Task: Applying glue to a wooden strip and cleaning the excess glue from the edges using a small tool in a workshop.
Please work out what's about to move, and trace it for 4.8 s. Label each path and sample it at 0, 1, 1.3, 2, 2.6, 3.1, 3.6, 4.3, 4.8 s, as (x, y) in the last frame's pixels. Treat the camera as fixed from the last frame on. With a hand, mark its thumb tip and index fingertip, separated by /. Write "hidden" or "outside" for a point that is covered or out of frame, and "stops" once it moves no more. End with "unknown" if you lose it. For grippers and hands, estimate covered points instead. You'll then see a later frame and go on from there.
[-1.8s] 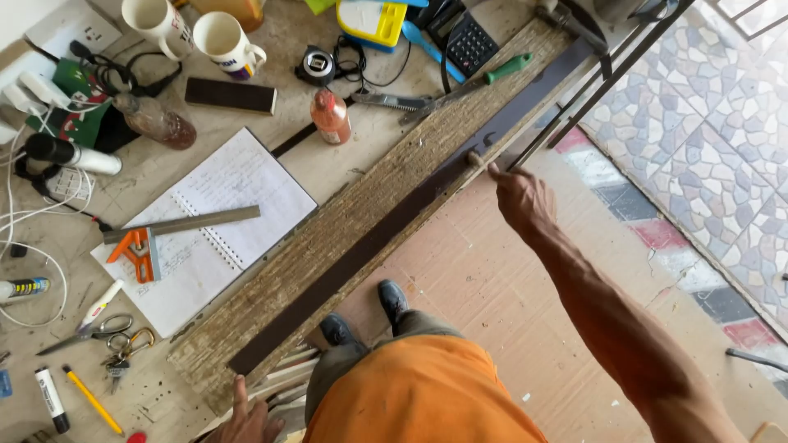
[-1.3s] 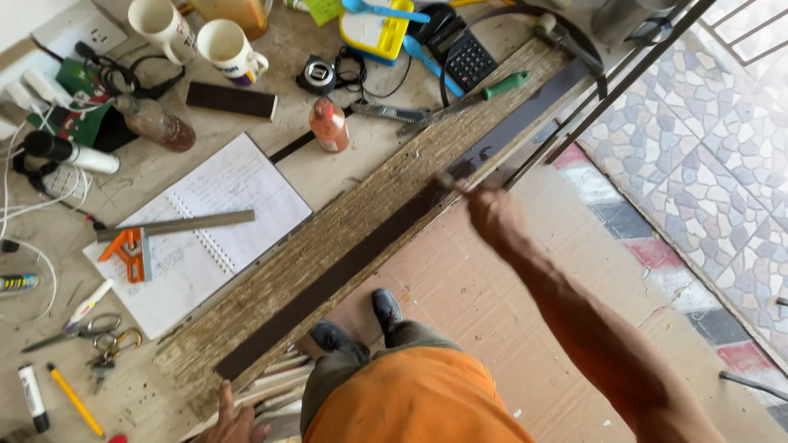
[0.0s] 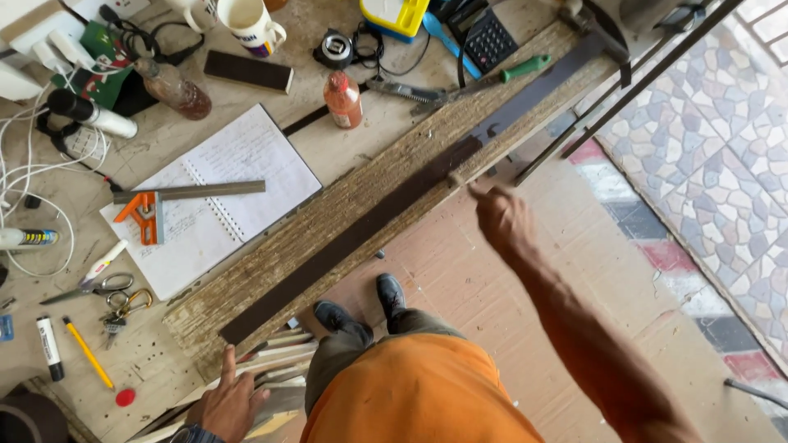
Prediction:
small glue brush: (465, 186) (404, 236) (375, 246) (336, 266) (420, 202) (480, 147) (505, 131) stops
left hand: (265, 395)/(248, 399) (264, 398)/(246, 406) (257, 395)/(239, 398) (255, 399)/(240, 397) (264, 401)/(244, 394) (261, 389)/(245, 397) (258, 391)/(249, 352) (280, 400)/(278, 401) (276, 395)/(284, 394)
right hand: (485, 198)/(461, 201) (418, 243)/(409, 235) (400, 257)/(380, 245) (340, 281)/(342, 276) (439, 220)/(423, 200) (496, 153)/(482, 149) (514, 139)/(509, 143) (522, 129)/(505, 126) (527, 132)/(507, 123)

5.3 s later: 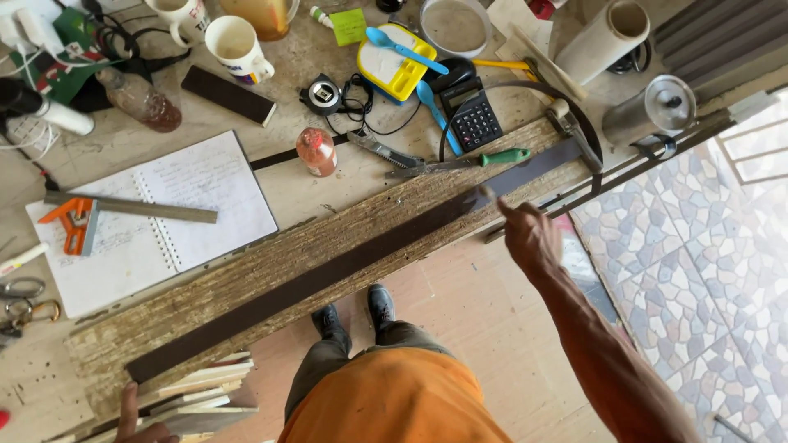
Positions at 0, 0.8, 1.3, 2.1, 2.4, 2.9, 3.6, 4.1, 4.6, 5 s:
small glue brush: (495, 201) (496, 208) (496, 215) (477, 198) (455, 211) (413, 237) (327, 280) (204, 392) (84, 426) (89, 400)
long dark brown strip: (372, 250) (372, 250) (372, 250) (372, 250) (372, 250) (377, 252) (348, 267) (348, 268) (338, 271) (351, 263)
left hand: (175, 433)/(142, 377) (187, 435)/(178, 433) (186, 422)/(179, 440) (162, 433)/(123, 398) (137, 405)/(84, 366) (113, 397)/(104, 364) (58, 423)/(50, 397) (71, 404)/(69, 396) (44, 415)/(41, 391) (66, 398)/(63, 375)
right hand: (509, 212)/(494, 198) (511, 225)/(495, 216) (518, 235)/(495, 216) (471, 220)/(472, 216) (462, 215)/(462, 218) (415, 261)/(410, 245) (350, 310)/(338, 291) (223, 415)/(222, 402) outside/(96, 434) (108, 427)/(102, 418)

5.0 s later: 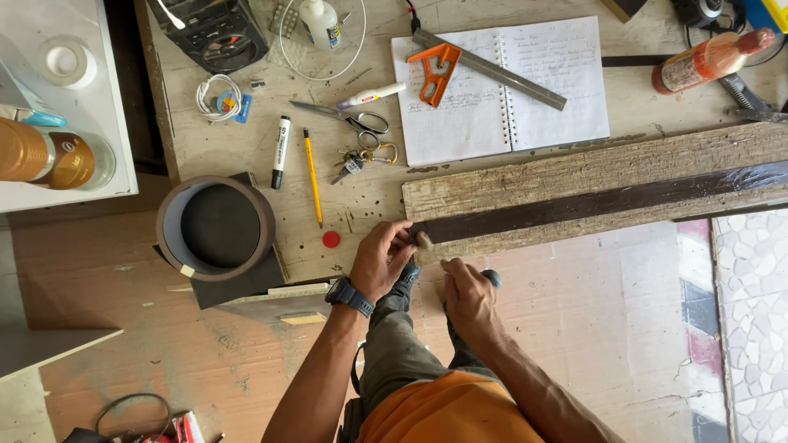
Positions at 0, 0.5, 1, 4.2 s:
small glue brush: (432, 252) (444, 238) (474, 241) (778, 189)
long dark brown strip: (659, 193) (656, 191) (656, 192) (609, 187)
left hand: (413, 245)/(411, 223) (414, 244)/(410, 222) (414, 246)/(411, 225) (438, 257)/(430, 230)
right hand: (454, 281)/(446, 271) (466, 266)/(458, 256) (482, 272)/(473, 260) (785, 214)/(755, 203)

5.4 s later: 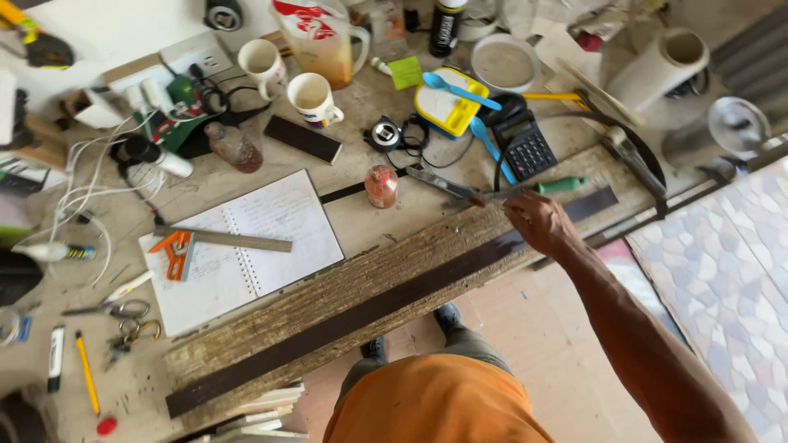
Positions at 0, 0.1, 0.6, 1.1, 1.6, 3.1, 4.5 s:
small glue brush: (492, 203) (477, 206) (468, 213) (468, 213) (468, 213) (468, 213) hidden
orange glue bottle with red cap: (382, 187) (382, 187) (380, 183) (510, 295) (576, 243) (618, 207) (382, 216)
right hand: (511, 209)/(505, 204) (500, 210)/(492, 208) (557, 197)/(564, 174) (520, 321)/(515, 263) (583, 269)/(580, 228) (624, 229)/(620, 198) (429, 229)/(413, 193)

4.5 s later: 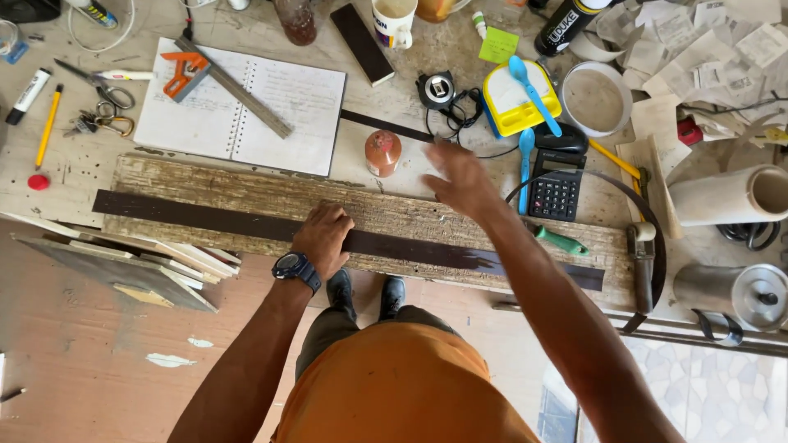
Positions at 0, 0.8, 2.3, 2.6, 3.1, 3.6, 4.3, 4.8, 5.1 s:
small glue brush: hidden (525, 283) (472, 286) (486, 286) (502, 275) (478, 280) (471, 272) (540, 287) (566, 293)
left hand: (347, 255)/(348, 231) (382, 260)/(392, 235) (384, 255)/(393, 236) (384, 255)/(393, 236) (381, 255)/(390, 237) (387, 254)/(395, 236) (386, 258)/(395, 239) stops
right hand: (414, 190)/(421, 149) (525, 306)/(526, 291) (500, 321)/(493, 313) (475, 306)/(471, 294) (492, 301)/(493, 295) (470, 307)/(469, 289) (470, 291)/(466, 278) (537, 305)/(532, 302) (572, 314)/(571, 305)

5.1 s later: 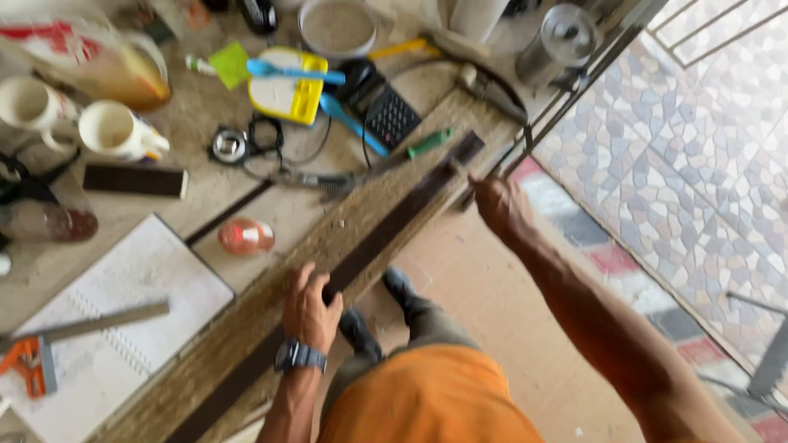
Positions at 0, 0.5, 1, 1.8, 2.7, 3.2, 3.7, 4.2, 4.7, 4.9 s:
small glue brush: (465, 174) (480, 168) (480, 159) (483, 160) (463, 173) (474, 180) (452, 195) (456, 195) (438, 198) (426, 203)
right hand: (483, 182)/(477, 176) (493, 168)/(487, 178) (493, 160)/(482, 160) (512, 172)/(497, 165) (485, 178)/(470, 170) (505, 177)/(504, 192) (482, 204)/(479, 209) (472, 206)/(476, 211) (456, 207)/(448, 204) (449, 206)/(437, 204)

